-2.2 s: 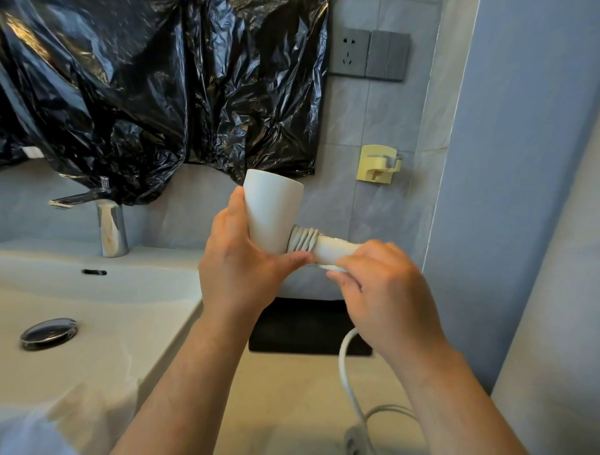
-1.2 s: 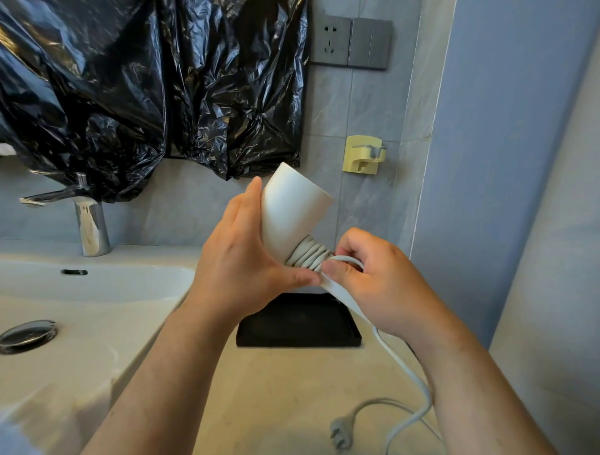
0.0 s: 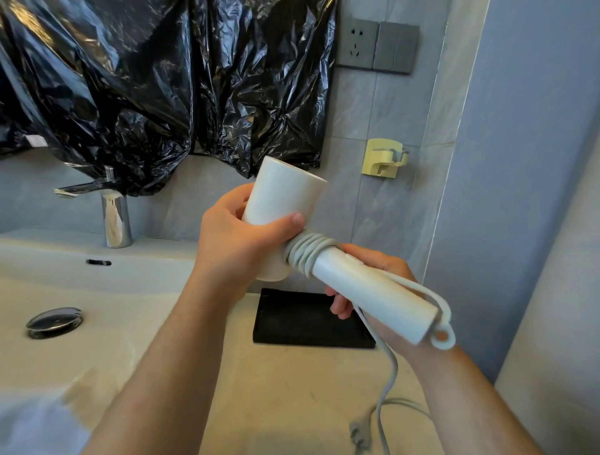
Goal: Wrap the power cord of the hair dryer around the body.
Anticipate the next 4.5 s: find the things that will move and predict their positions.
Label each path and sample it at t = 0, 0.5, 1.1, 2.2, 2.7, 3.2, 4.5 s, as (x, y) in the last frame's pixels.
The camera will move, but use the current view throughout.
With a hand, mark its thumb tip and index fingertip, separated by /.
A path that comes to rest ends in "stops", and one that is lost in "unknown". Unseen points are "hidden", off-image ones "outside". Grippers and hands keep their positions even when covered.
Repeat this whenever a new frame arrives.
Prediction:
white hair dryer with power cord: (304, 251) (288, 229) (314, 265) (327, 251) (339, 249) (325, 241) (336, 300)
left hand: (306, 219)/(284, 195) (287, 201)/(249, 190) (325, 246)/(296, 199) (320, 220)/(307, 217) (320, 226)/(313, 228) (324, 230)/(283, 198) (317, 274)/(319, 230)
right hand: (330, 266)/(320, 259) (310, 273)/(310, 294) (333, 282)/(346, 284) (367, 268)/(356, 236) (387, 254)/(355, 233) (346, 269)/(344, 288) (395, 304)/(384, 287)

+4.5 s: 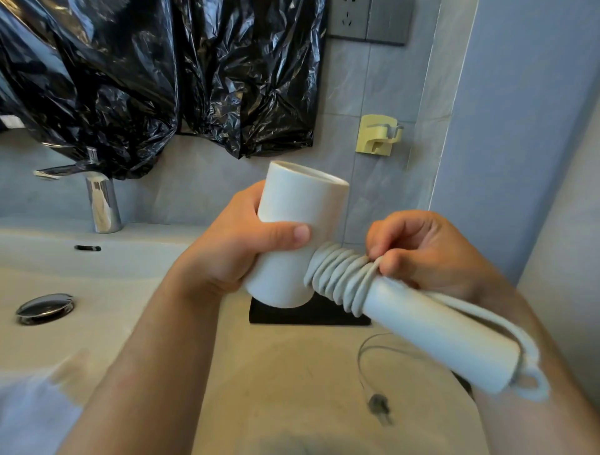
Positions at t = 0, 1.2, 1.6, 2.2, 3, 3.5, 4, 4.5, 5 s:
white hair dryer with power cord: (330, 272) (310, 221) (306, 236) (315, 262) (327, 267) (309, 212) (300, 225) (310, 258) (321, 254)
left hand: (310, 246)/(313, 204) (296, 192)/(273, 193) (309, 219)/(277, 192) (309, 235)/(297, 202) (309, 238)/(308, 205) (285, 186)/(278, 192) (298, 204)/(266, 184) (298, 231)/(290, 195) (295, 229)/(297, 196)
right hand: (391, 271)/(379, 257) (341, 252)/(334, 254) (352, 255)/(337, 264) (356, 266)/(363, 259) (403, 266)/(384, 259) (359, 234)/(345, 232) (351, 248)/(336, 248) (356, 242)/(358, 247) (409, 245)/(378, 246)

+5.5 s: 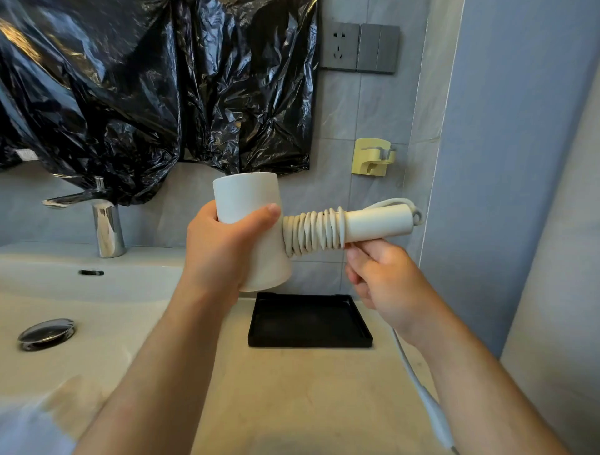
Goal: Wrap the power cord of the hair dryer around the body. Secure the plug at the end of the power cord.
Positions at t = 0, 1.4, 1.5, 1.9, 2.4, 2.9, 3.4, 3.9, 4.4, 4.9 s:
white hair dryer with power cord: (295, 234) (298, 242) (298, 241) (302, 249) (301, 275) (317, 269) (317, 249) (325, 249) (358, 392) (358, 432)
left hand: (274, 211)/(258, 206) (275, 220)/(268, 219) (275, 220)/(266, 217) (293, 225)/(263, 212) (307, 253)/(283, 219) (288, 241)/(293, 217) (293, 228)/(287, 221) (282, 219)/(280, 222) (336, 329)/(347, 327) (335, 352)/(345, 350)
right hand: (350, 247)/(339, 261) (348, 224)/(337, 263) (348, 225)/(344, 268) (349, 239)/(331, 273) (351, 279)/(352, 277) (400, 256)/(378, 254) (371, 251)/(365, 237) (385, 224)/(387, 232) (363, 331)/(352, 317) (371, 374)/(357, 347)

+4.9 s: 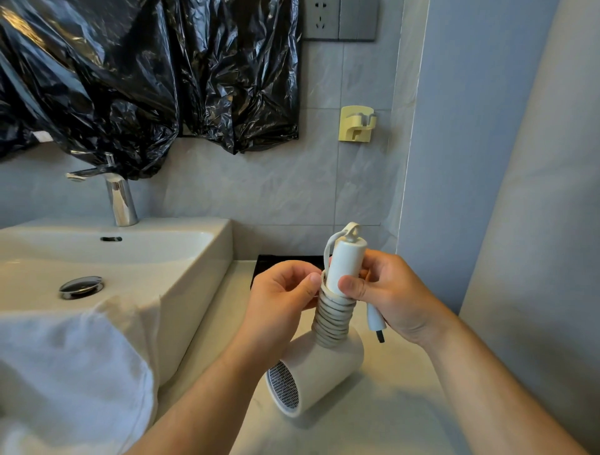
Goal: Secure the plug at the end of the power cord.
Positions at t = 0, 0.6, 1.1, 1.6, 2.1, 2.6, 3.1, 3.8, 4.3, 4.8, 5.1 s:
white hair dryer with power cord: (330, 328) (344, 334) (343, 333) (342, 331) (348, 332) (347, 332) (345, 334) (351, 340) (348, 339) (342, 339) (342, 339)
left hand: (314, 277)/(323, 275) (345, 296)/(340, 282) (341, 288)/(330, 272) (328, 283)/(313, 244) (344, 292)/(338, 252) (334, 285)/(338, 270) (319, 285)/(323, 291) (329, 283)/(334, 293) (348, 320)/(323, 304) (342, 297)/(319, 299) (346, 302)/(319, 301)
right hand: (337, 284)/(328, 268) (348, 278)/(334, 264) (353, 272)/(333, 266) (353, 272)/(337, 243) (349, 239)/(339, 224) (360, 235)/(361, 221) (375, 244)/(375, 224) (340, 273)/(340, 249) (345, 273)/(340, 254) (385, 232)/(365, 238) (367, 267)/(371, 244)

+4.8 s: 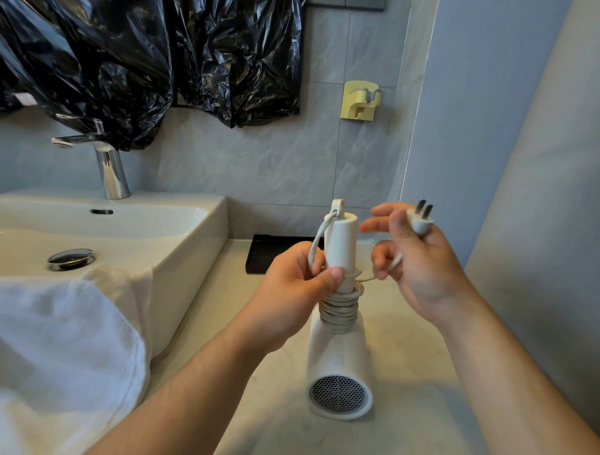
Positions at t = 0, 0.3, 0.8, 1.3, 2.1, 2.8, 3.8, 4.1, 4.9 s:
left hand: (341, 273)/(317, 275) (345, 278)/(317, 276) (347, 273)/(326, 276) (347, 283)/(343, 278) (339, 261)/(350, 269) (342, 266)/(349, 264) (336, 261)/(341, 260) (335, 253)/(337, 258) (333, 269)/(341, 261)
right hand: (389, 205)/(367, 214) (368, 243)/(373, 219) (339, 268)/(349, 245) (336, 269)/(352, 247) (355, 259)/(361, 260) (350, 272)/(345, 231) (342, 264)/(338, 232) (338, 266)/(335, 235) (337, 262)/(340, 239)

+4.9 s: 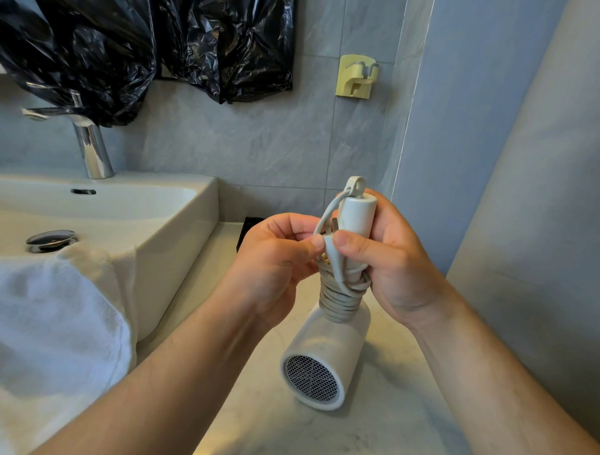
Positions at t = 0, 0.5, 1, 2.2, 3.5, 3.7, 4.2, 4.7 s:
left hand: (326, 247)/(334, 239) (326, 244)/(331, 235) (325, 220)/(335, 221) (322, 251)/(317, 234) (328, 239)/(328, 242) (327, 236)/(328, 239) (329, 237)/(330, 239) (331, 241)/(334, 234)
right hand: (330, 240)/(333, 216) (332, 235)/(338, 215) (329, 239)/(328, 210) (332, 234)/(330, 212) (339, 223)/(344, 211) (339, 224)/(346, 211) (335, 224)/(345, 208) (340, 237)/(343, 210)

